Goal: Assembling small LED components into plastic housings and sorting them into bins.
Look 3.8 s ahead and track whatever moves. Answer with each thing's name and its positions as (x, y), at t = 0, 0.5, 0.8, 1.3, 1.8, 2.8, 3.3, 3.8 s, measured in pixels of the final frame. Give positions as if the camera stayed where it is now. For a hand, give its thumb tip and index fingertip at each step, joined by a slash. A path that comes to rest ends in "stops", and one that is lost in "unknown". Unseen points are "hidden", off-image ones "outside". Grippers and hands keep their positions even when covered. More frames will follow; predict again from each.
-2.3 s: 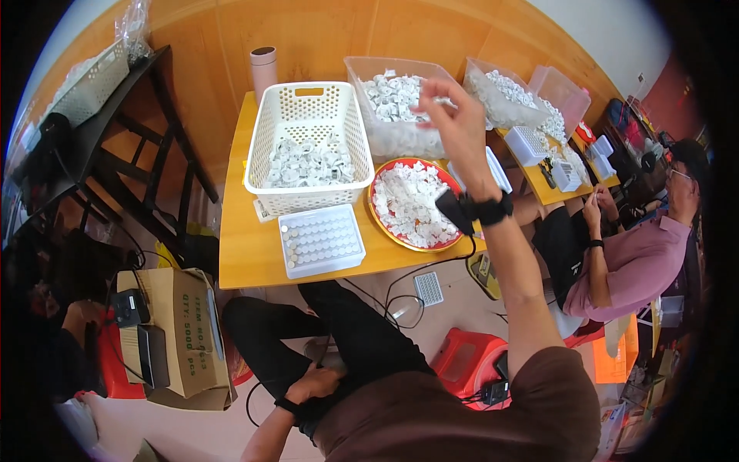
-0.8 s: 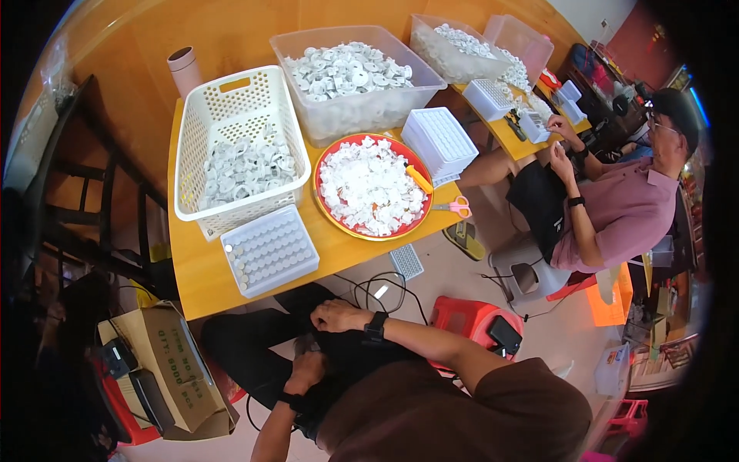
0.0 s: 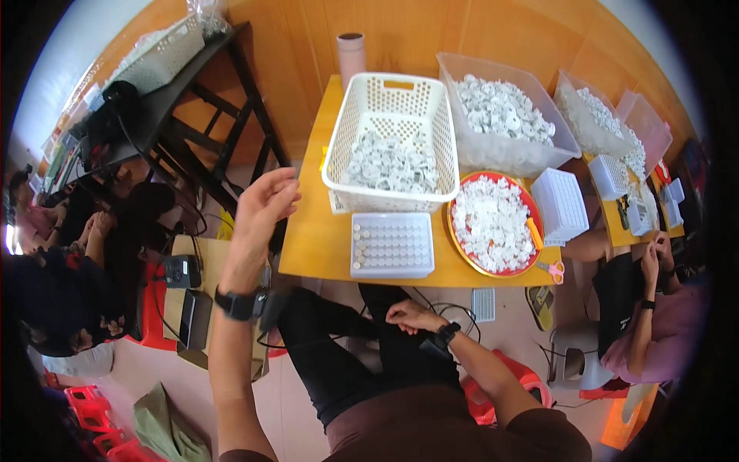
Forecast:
left hand: (294, 187)/(294, 174) (341, 148)/(336, 141) (337, 148)/(335, 141) (342, 149)/(328, 121) (346, 147)/(330, 113) stops
right hand: (388, 320)/(388, 322) (384, 321)/(386, 322) (381, 316)/(382, 317) (377, 308)/(380, 308) stops

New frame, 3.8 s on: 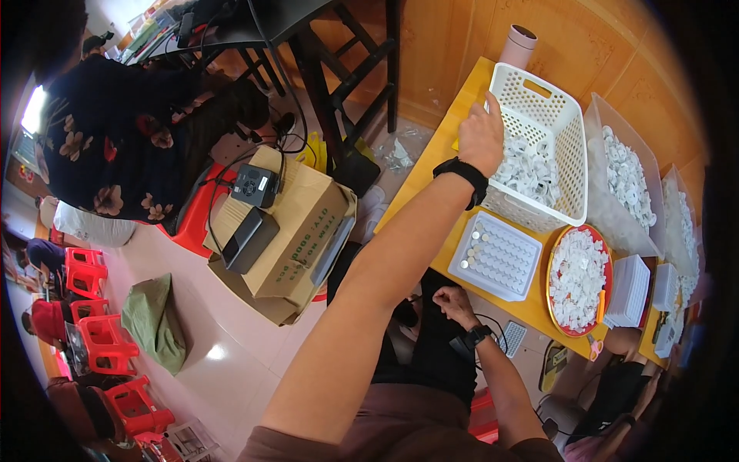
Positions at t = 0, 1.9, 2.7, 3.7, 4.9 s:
left hand: (486, 135)/(485, 95) (437, 150)/(412, 150) (403, 222)/(399, 188) (458, 255)/(466, 212) (428, 234)/(430, 201)
right hand: (434, 299)/(436, 300) (412, 302)/(413, 299) (406, 294)/(414, 292) (401, 294)/(396, 286) (391, 298)/(392, 294)

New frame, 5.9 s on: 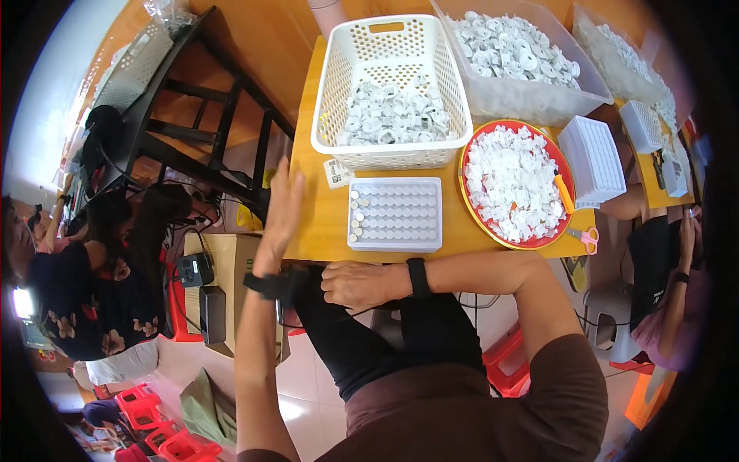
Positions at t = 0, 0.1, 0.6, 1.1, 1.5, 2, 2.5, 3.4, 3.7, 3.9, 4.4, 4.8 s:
left hand: (302, 174)/(281, 161) (319, 210)/(292, 183) (300, 201)/(268, 183) (226, 406)/(274, 360) (247, 440)/(268, 407) outside outside outside unknown
right hand: (341, 302)/(344, 297) (341, 299)/(342, 296) (402, 301)/(394, 279) (403, 292)/(395, 270) (406, 292)/(397, 270) (395, 295)/(395, 277) (398, 296)/(390, 277) (398, 293)/(396, 277) stops

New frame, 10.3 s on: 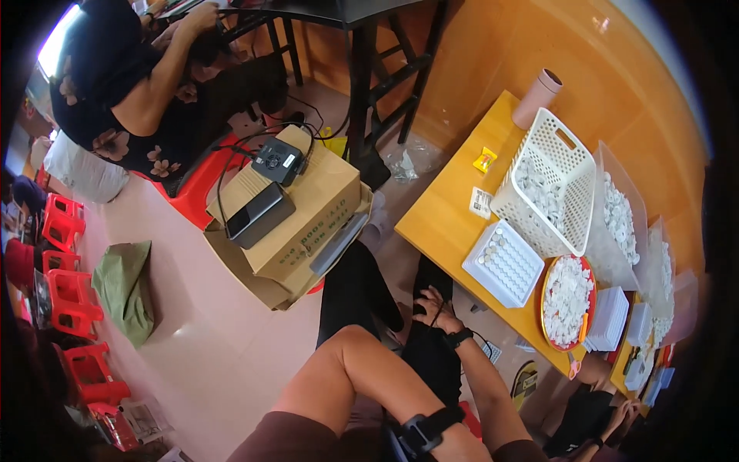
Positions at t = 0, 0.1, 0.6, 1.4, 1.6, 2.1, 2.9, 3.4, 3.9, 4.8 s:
yellow candy wrapper: (485, 159) (485, 159) (485, 159) (485, 159) (485, 159) (485, 159) (445, 149) (400, 296) (408, 315) (406, 322)
right hand: (413, 319)/(415, 302) (415, 319)/(417, 303) (408, 316)/(412, 303) (402, 313)/(408, 304) (401, 315)/(407, 302) (403, 307)/(414, 288) (402, 308)/(409, 288) (422, 314)/(418, 308) (415, 315)/(413, 314) (413, 316)/(412, 314)

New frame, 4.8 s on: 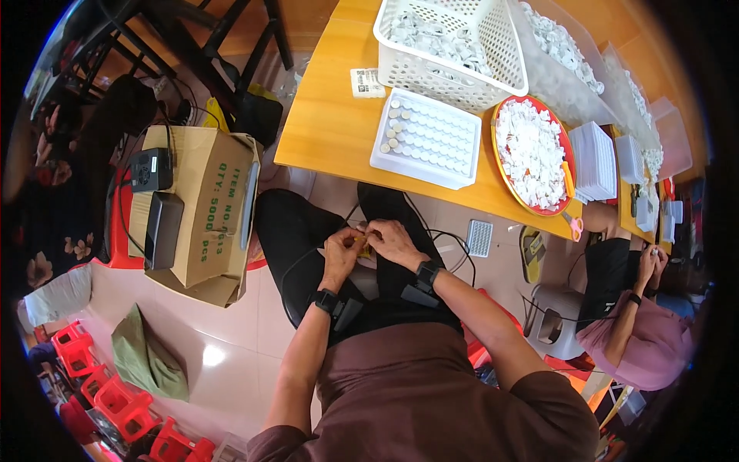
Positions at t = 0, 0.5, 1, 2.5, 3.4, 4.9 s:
yellow candy wrapper: (366, 245) (364, 247) (358, 241) (281, 254) (330, 251) (338, 234)
left hand: (361, 238)/(362, 237) (361, 239)/(359, 237) (355, 231)/(358, 232) (270, 214)/(275, 214) (330, 222)/(338, 220) (333, 231)/(333, 218)
right hand: (370, 235)/(369, 234) (368, 231)/(368, 235) (361, 231)/(367, 235) (212, 230)/(182, 209) (345, 252)/(341, 241) (377, 235)/(383, 228)

